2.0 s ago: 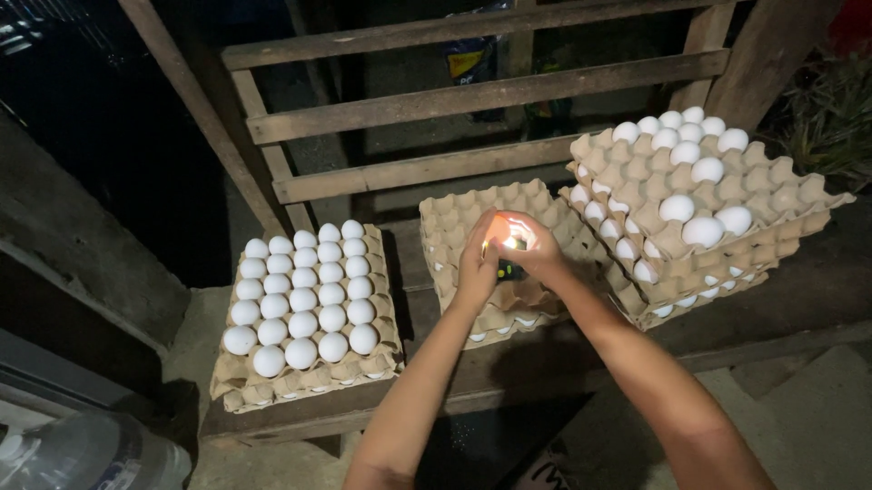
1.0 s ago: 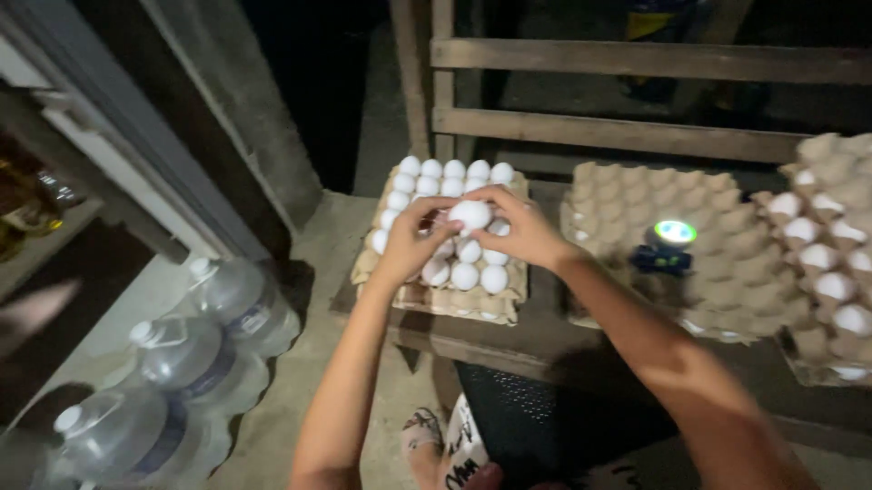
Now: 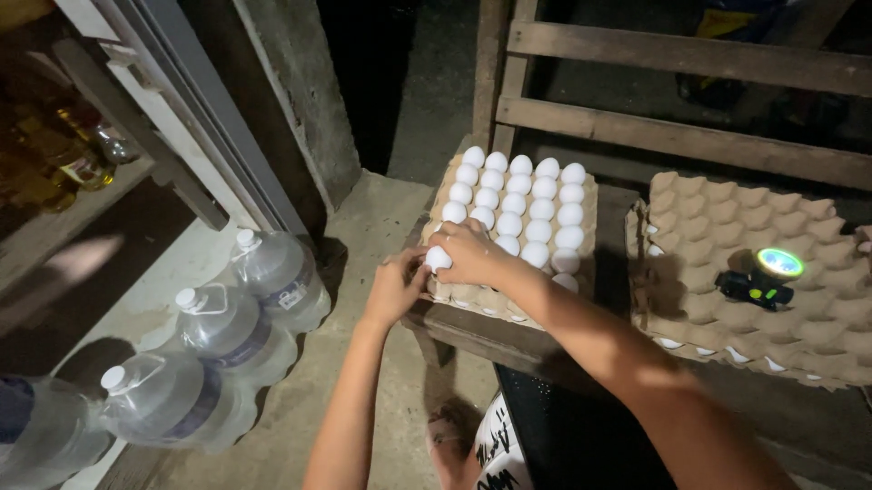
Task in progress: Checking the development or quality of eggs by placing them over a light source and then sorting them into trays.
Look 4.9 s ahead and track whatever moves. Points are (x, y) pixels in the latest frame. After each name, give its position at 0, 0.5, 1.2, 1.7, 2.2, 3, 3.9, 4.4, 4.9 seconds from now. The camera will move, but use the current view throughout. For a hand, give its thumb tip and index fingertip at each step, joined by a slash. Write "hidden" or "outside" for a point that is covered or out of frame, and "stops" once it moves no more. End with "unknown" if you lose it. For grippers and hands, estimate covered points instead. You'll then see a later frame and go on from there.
empty cardboard egg tray: (756, 275) (756, 275) (756, 275) (756, 275) (756, 275) (756, 275) (762, 277) (791, 250) (775, 168)
lit black headlamp: (764, 279) (764, 279) (764, 279) (764, 279) (764, 279) (764, 279) (766, 286) outside outside
black perforated plastic stool: (586, 436) (586, 436) (586, 436) (580, 456) (567, 475) (589, 470) stops
left hand: (427, 269)/(425, 247) (430, 268)/(429, 247) (418, 359)/(404, 349) (531, 456)/(510, 425) (451, 441)/(457, 407) (500, 417)/(489, 396) (685, 307)/(660, 309) (717, 270)/(713, 265) (671, 213)/(678, 201)
right hand: (439, 277)/(431, 249) (441, 276)/(433, 247) outside unknown

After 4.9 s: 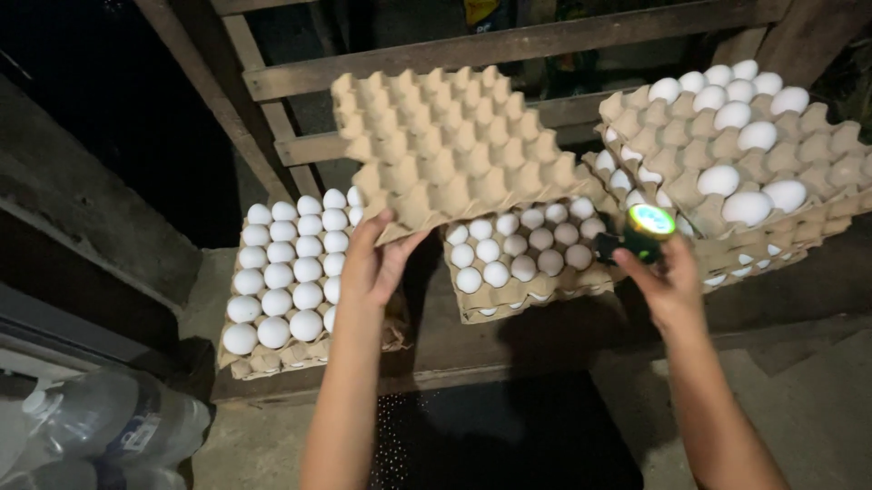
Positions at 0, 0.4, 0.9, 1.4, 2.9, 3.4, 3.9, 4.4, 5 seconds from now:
empty cardboard egg tray: (450, 147) (365, 189) (268, 236) (276, 244) (278, 242) (278, 256) stops
lit black headlamp: (639, 235) (530, 221) (499, 219) (498, 217) (476, 224) stops
left hand: (385, 216)/(396, 200) (304, 296)/(314, 276) (186, 351)/(200, 318) (174, 333)/(191, 318) (193, 304)/(200, 294) (199, 332)/(202, 316) (188, 327)/(200, 317) (189, 318)/(200, 301) (190, 318)/(203, 302)
right hand: (618, 255)/(636, 225) (515, 236)/(529, 211) (488, 232)/(502, 208) (494, 224)/(515, 191) (366, 304)/(358, 286) (380, 318)/(374, 302) (374, 324)/(368, 293) (372, 321)/(362, 278) (374, 318)/(364, 277)

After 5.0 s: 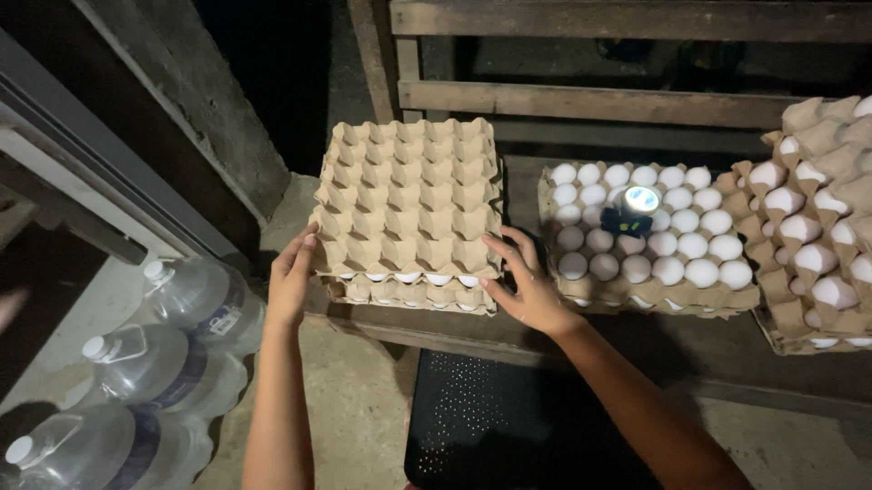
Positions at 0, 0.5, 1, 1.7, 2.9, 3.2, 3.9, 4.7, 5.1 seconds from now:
empty cardboard egg tray: (410, 199) (411, 198) (402, 160) (409, 173) (412, 189) (411, 186) (429, 20) (431, 185) (430, 210)
left hand: (310, 239)/(318, 227) (306, 239)/(317, 228) (287, 228)/(300, 212) (310, 243)/(314, 216) (294, 233)/(315, 219) (323, 249)/(310, 214) (271, 97)/(197, 46) (344, 176)/(339, 161) (341, 203)/(346, 196)
right hand: (482, 282)/(485, 239) (485, 281)/(495, 235) (517, 230)/(510, 205) (514, 237)/(508, 230) (516, 231)/(505, 211) (516, 227)/(504, 185) (609, 24)/(592, 22) (502, 176)/(515, 158) (504, 195)/(512, 182)

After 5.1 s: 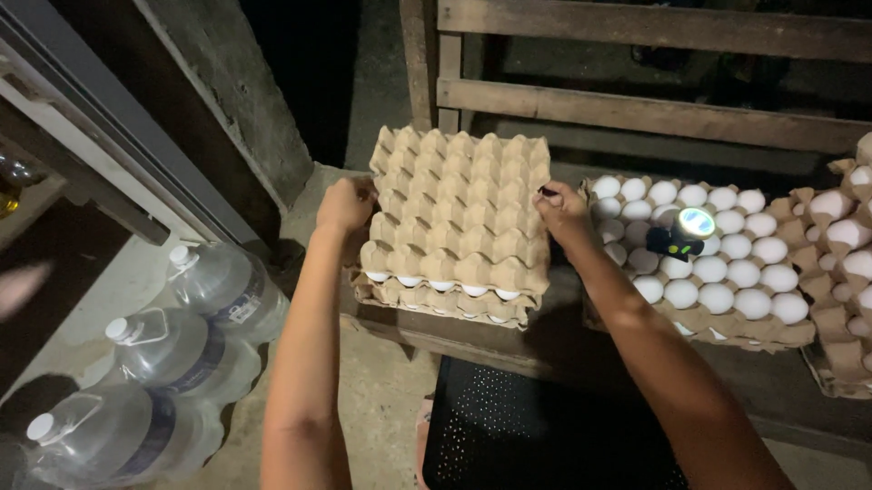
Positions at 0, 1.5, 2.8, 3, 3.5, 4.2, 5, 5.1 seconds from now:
empty cardboard egg tray: (458, 210) (449, 205) (497, 211) stops
white egg: (606, 273) (606, 273) (606, 273) (606, 273) (657, 245) (696, 203) stops
left hand: (369, 198)/(374, 191) (443, 212)/(423, 180) (611, 295)/(614, 263) (615, 293)/(619, 260) (673, 274)/(663, 233) (712, 222)/(707, 194) (697, 219)/(700, 191) (701, 217)/(701, 191)
right hand: (535, 199)/(542, 186) (518, 213)/(540, 188) (687, 246)/(731, 223) (703, 259)/(747, 235) (722, 263)/(757, 240) (717, 226)/(743, 190) (706, 222)/(739, 188) (702, 220)/(732, 189)

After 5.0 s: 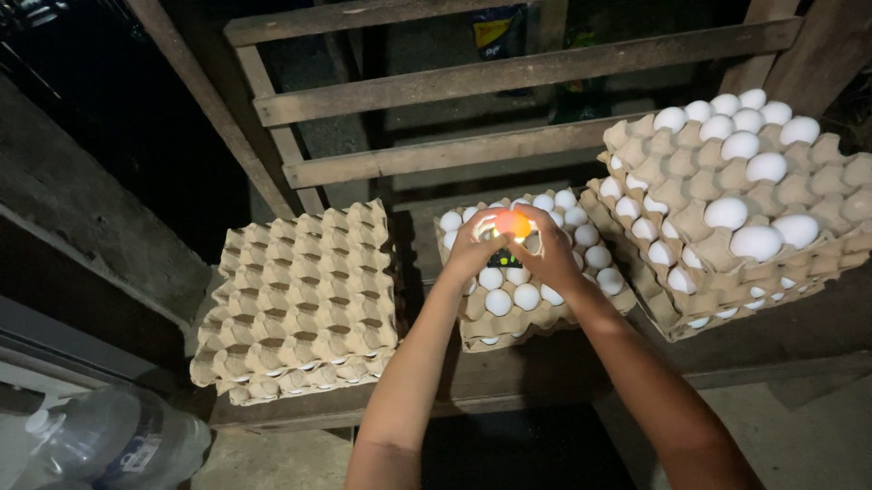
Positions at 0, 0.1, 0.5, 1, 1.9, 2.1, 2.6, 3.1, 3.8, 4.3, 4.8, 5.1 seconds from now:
white egg: (510, 223) (510, 223) (509, 224) (510, 223) (508, 220) (509, 219) (502, 215) (506, 217) (511, 218) (507, 217) (367, 292) (331, 312)
left hand: (508, 237)/(505, 212) (509, 235)/(505, 212) (508, 237)/(504, 214) (510, 238)/(504, 210) (506, 233)/(501, 206) (509, 232)/(504, 205) (500, 223)/(496, 201) (504, 222)/(507, 202) (514, 232)/(519, 205) (506, 236)/(508, 206) (362, 314)/(356, 280) (324, 333)/(314, 303)
right hand: (507, 240)/(517, 206) (505, 239)/(517, 207) (507, 242)/(515, 211) (505, 241)/(516, 210) (510, 240)/(523, 213) (518, 240)/(524, 210) (517, 237)/(520, 209) (522, 239)/(524, 211) (525, 238)/(528, 211) (507, 239)/(516, 205) (371, 314)/(364, 274) (335, 335)/(323, 297)

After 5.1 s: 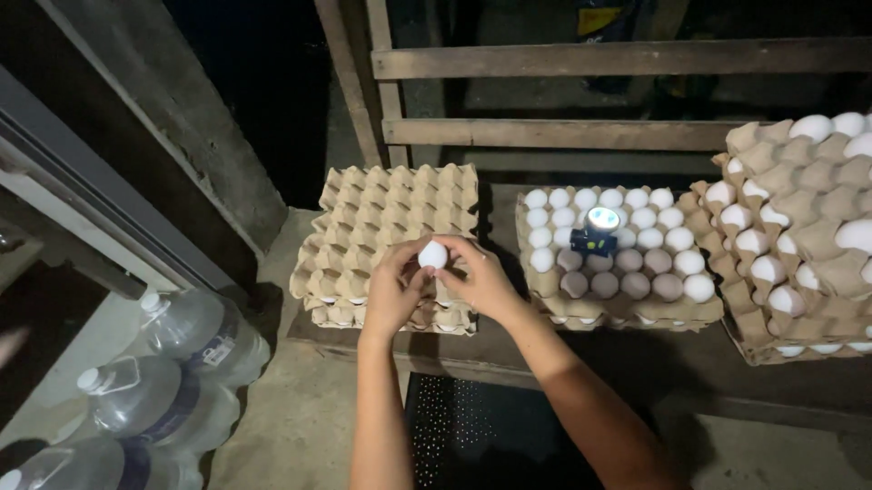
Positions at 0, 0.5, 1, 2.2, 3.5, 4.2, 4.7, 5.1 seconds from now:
white egg: (574, 284) (574, 284) (574, 284) (574, 284) (568, 285) (586, 260) (590, 250) (587, 249)
left hand: (430, 270)/(428, 239) (426, 274)/(426, 242) (424, 272)/(426, 243) (549, 287)/(555, 256) (582, 301)/(582, 273) (604, 272)/(590, 243) (594, 253)/(595, 235) (592, 248)/(590, 238)
right hand: (437, 274)/(433, 236) (434, 274)/(430, 241) (433, 274)/(434, 244) (572, 285)/(580, 266) (582, 307)/(589, 275) (593, 282)/(609, 247) (619, 268)/(624, 242) (607, 269)/(614, 239)

